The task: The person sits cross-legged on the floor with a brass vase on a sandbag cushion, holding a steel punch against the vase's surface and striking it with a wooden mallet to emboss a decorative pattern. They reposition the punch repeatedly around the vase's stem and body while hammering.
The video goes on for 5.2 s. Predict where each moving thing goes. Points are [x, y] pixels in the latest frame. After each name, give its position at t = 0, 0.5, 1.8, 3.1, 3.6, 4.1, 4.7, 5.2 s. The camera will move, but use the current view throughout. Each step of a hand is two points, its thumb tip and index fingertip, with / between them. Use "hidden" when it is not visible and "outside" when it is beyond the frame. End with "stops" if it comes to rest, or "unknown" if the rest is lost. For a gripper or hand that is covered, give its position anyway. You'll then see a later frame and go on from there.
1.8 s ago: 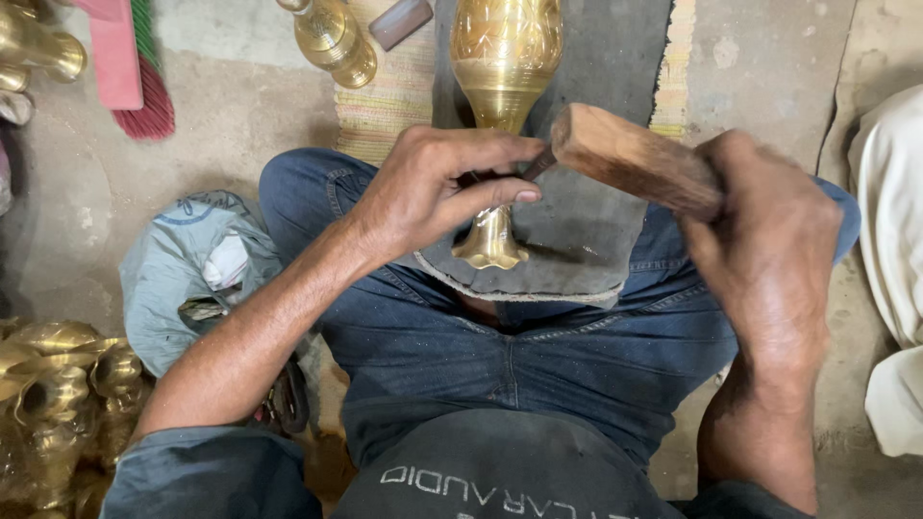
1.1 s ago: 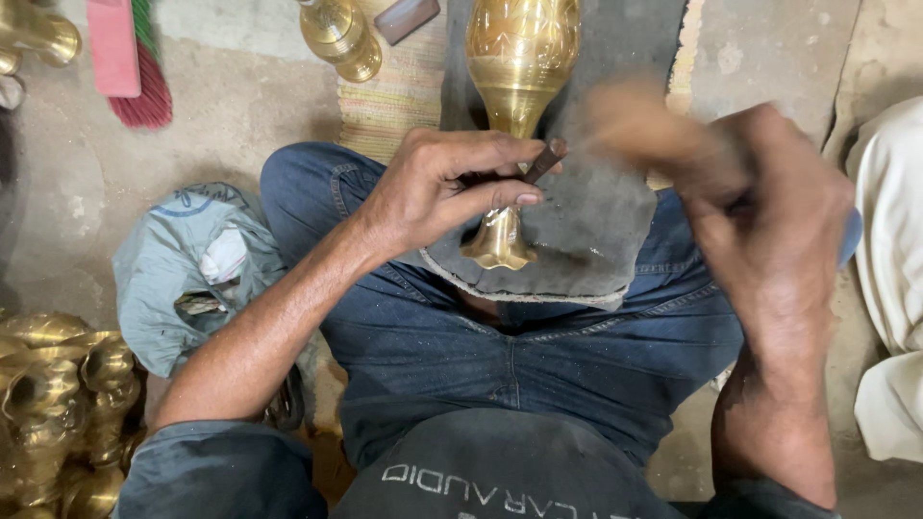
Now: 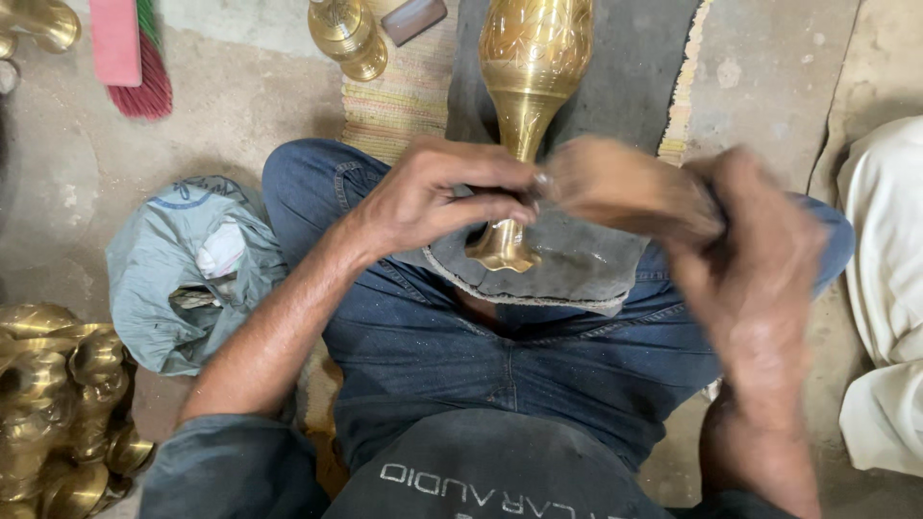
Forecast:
wooden mallet: [656, 199] [515, 258] [646, 196] [717, 198] [739, 185] [669, 214] [726, 220] [667, 212]
steel punch: [528, 193] [454, 125] [554, 166] [570, 181] [568, 187] [568, 192] [557, 196] [551, 201]
left hand: [516, 214]/[536, 186] [467, 148]/[463, 102] [550, 204]/[553, 150] [565, 211]/[575, 166] [565, 216]/[579, 170] [559, 222]/[570, 182] [543, 226]/[564, 183] [538, 231]/[557, 190]
right hand: [657, 207]/[683, 182] [553, 279]/[554, 246] [651, 241]/[675, 190] [669, 223]/[699, 219] [677, 225]/[707, 227] [672, 251]/[698, 221] [696, 234]/[708, 211] [691, 241]/[716, 224]

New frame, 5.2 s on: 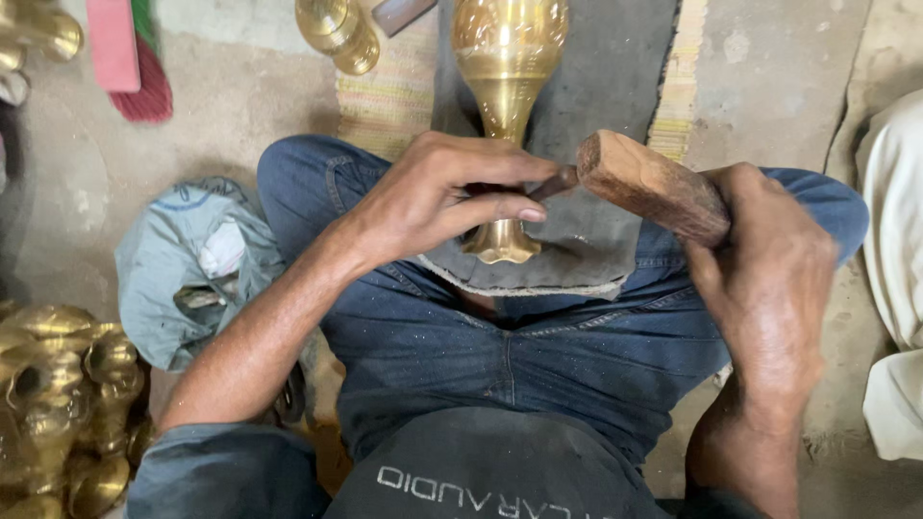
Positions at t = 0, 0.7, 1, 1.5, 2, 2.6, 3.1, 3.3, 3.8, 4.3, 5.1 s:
wooden mallet: [669, 196] [710, 178] [745, 183] [780, 167] [669, 202] [787, 167] [660, 189] [655, 184] [591, 260] [516, 300] [647, 78]
steel punch: [545, 189] [563, 168] [568, 169] [563, 175] [563, 178] [555, 180] [543, 177] [539, 177] [455, 133] [436, 143] [506, 144]
left hand: [532, 221]/[551, 177] [559, 199]/[565, 153] [560, 199]/[566, 158] [552, 204]/[564, 164] [551, 210]/[565, 167] [540, 210]/[556, 166] [530, 209]/[547, 167] [527, 204]/[545, 162] [467, 147]/[464, 107] [445, 142]/[434, 113] [521, 175]/[506, 117]
right hand: [696, 226]/[720, 207] [678, 198]/[718, 198] [690, 206]/[723, 198] [694, 218]/[725, 238] [683, 238]/[709, 224] [693, 203]/[720, 200] [688, 239]/[711, 211] [685, 230]/[710, 203] [575, 272]/[588, 225] [522, 279]/[501, 248] [667, 126]/[680, 45]

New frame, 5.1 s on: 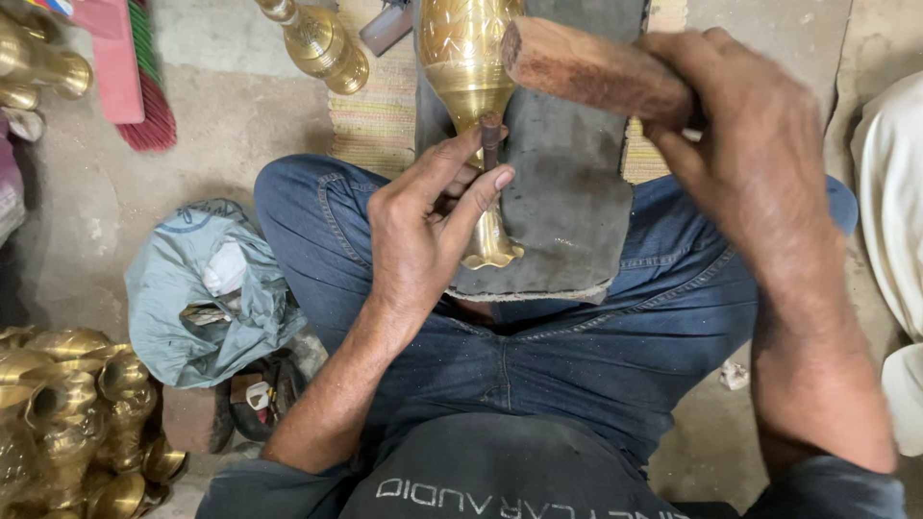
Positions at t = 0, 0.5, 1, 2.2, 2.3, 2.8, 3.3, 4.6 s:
wooden mallet: [623, 81] [613, 95] [609, 83] [624, 50] [602, 95] [600, 87] [598, 97] [612, 58]
right hand: [648, 127]/[652, 48] [659, 117]/[667, 75] [632, 117]/[660, 65] [635, 107]/[646, 50] [648, 107]/[660, 73] [629, 109]/[647, 58] [635, 115]/[655, 80] [636, 107]/[647, 31]

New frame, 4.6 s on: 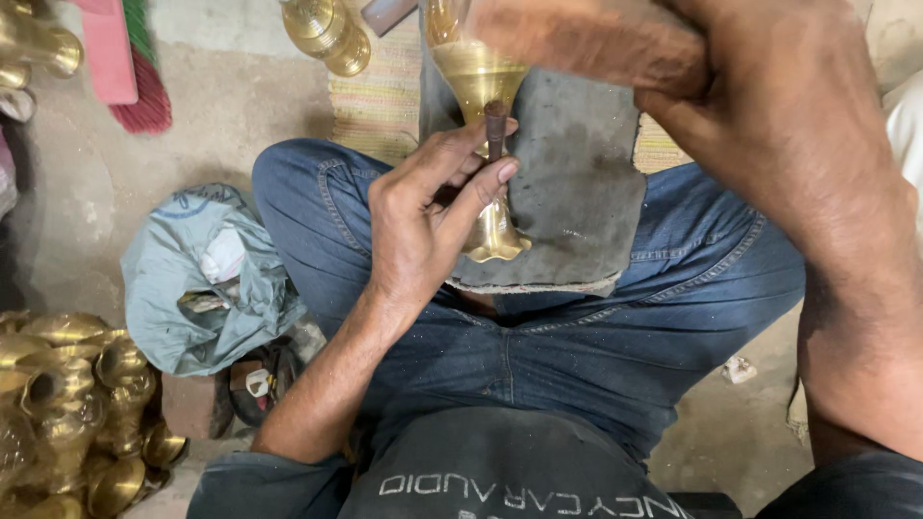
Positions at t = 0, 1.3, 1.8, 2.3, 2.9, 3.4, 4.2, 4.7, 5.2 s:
wooden mallet: [627, 40] [659, 31] [606, 87] [596, 86] [642, 29] [604, 87] [625, 38] [594, 84] [631, 29]
left hand: [509, 174]/[500, 124] [506, 172]/[493, 124] [504, 180]/[489, 140] [502, 174]/[484, 141] [501, 175]/[487, 137] [501, 177]/[485, 141] [498, 177]/[485, 135] [503, 179]/[483, 142] [498, 178]/[486, 132]
right hand: [650, 93]/[666, 12] [625, 85]/[665, 23] [666, 90]/[672, 61] [643, 89]/[665, 51] [623, 83]/[660, 53] [660, 92]/[672, 75] [626, 109]/[646, 86] [644, 89]/[656, 60] [647, 80]/[688, 56]

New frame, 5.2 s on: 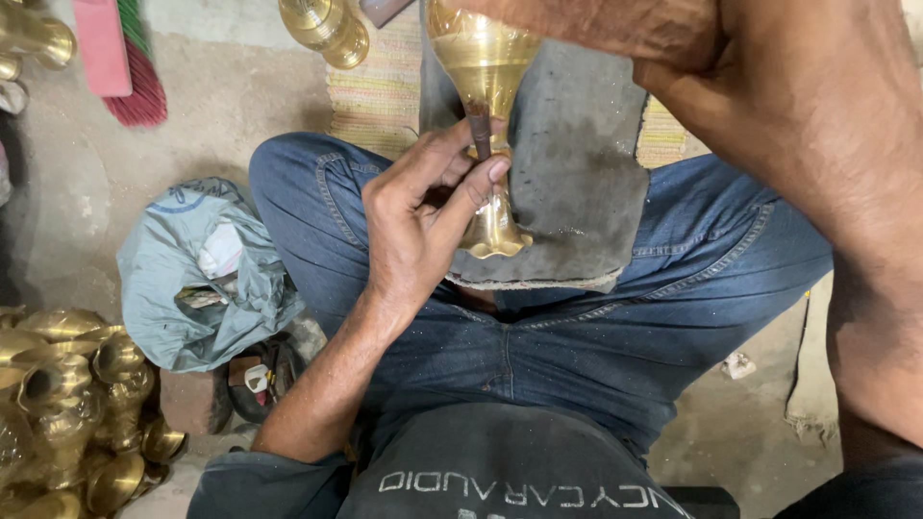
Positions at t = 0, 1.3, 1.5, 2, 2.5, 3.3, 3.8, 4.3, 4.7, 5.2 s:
wooden mallet: [635, 20] [632, 28] [651, 22] [594, 81] [591, 78] [636, 31] [602, 40] [595, 81] [588, 79] [568, 106]
steel punch: [482, 141] [481, 142] [483, 139] [487, 147] [486, 146] [482, 145] [485, 146] [485, 146] [485, 146] [452, 145]
left hand: [499, 172]/[487, 125] [501, 172]/[489, 126] [502, 169]/[492, 126] [503, 174]/[488, 129] [504, 174]/[492, 134] [502, 174]/[493, 133] [502, 173]/[494, 133] [500, 177]/[494, 136] [501, 177]/[494, 134] [486, 180]/[478, 147]
right hand: [651, 72]/[693, 48] [631, 82]/[650, 48] [618, 78]/[647, 41] [656, 79]/[656, 51] [639, 83]/[658, 49] [631, 81]/[659, 39] [648, 87]/[650, 68] [652, 98]/[656, 62] [655, 82]/[662, 59] [624, 119]/[638, 80]

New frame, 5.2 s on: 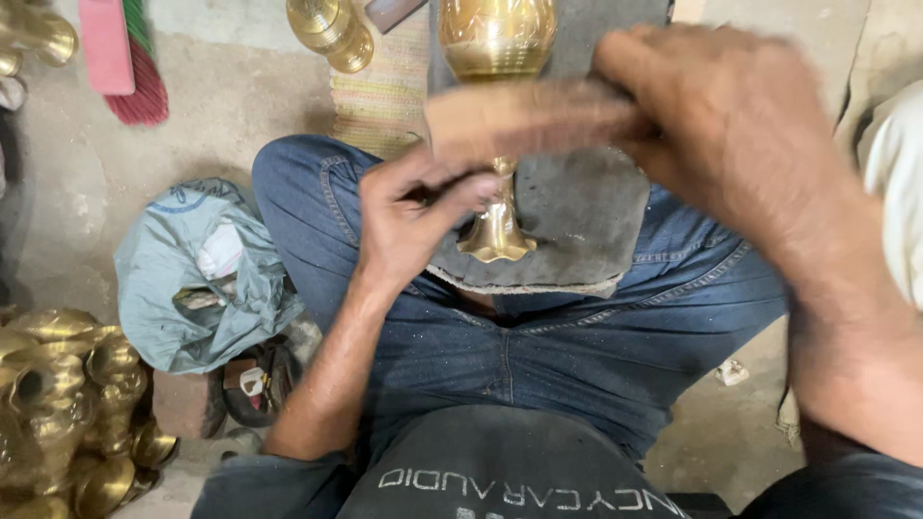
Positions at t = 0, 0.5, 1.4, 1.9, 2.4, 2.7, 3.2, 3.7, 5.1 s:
wooden mallet: [570, 115] [535, 288] [650, 132] [688, 62] [653, 92] [646, 116] [660, 89] [691, 69] [633, 101]
steel punch: [455, 151] [421, 150] [505, 146] [519, 148] [519, 149] [518, 149] [516, 145] [520, 149] [513, 151]
left hand: [488, 186]/[481, 153] [429, 149]/[422, 120] [512, 183]/[506, 140] [523, 183]/[520, 142] [523, 185]/[518, 141] [523, 184]/[516, 136] [521, 180]/[520, 134] [523, 185]/[523, 148] [517, 184]/[518, 142]
right hand: [625, 129]/[639, 91] [543, 275]/[519, 241] [638, 176]/[672, 130] [658, 103]/[695, 69] [666, 147]/[690, 99] [672, 134]/[702, 93] [671, 119]/[697, 86] [663, 140]/[679, 82] [659, 125]/[685, 88]

